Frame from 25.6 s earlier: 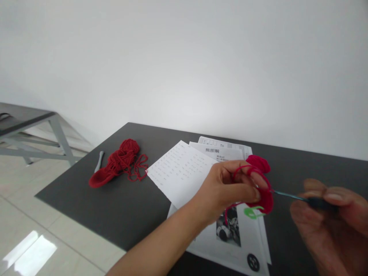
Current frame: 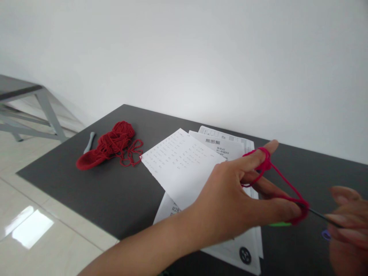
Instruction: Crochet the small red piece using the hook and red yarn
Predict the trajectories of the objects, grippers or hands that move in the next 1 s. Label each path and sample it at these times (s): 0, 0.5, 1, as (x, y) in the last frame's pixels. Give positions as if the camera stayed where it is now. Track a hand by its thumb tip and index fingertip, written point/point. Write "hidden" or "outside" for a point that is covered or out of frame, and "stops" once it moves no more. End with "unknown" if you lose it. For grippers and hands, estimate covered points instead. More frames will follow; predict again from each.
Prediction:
small red crochet piece with green stitch marker: (298, 211) (286, 195) (289, 188)
left hand: (324, 224)/(277, 145) (292, 203)/(287, 136) (295, 198)/(259, 128)

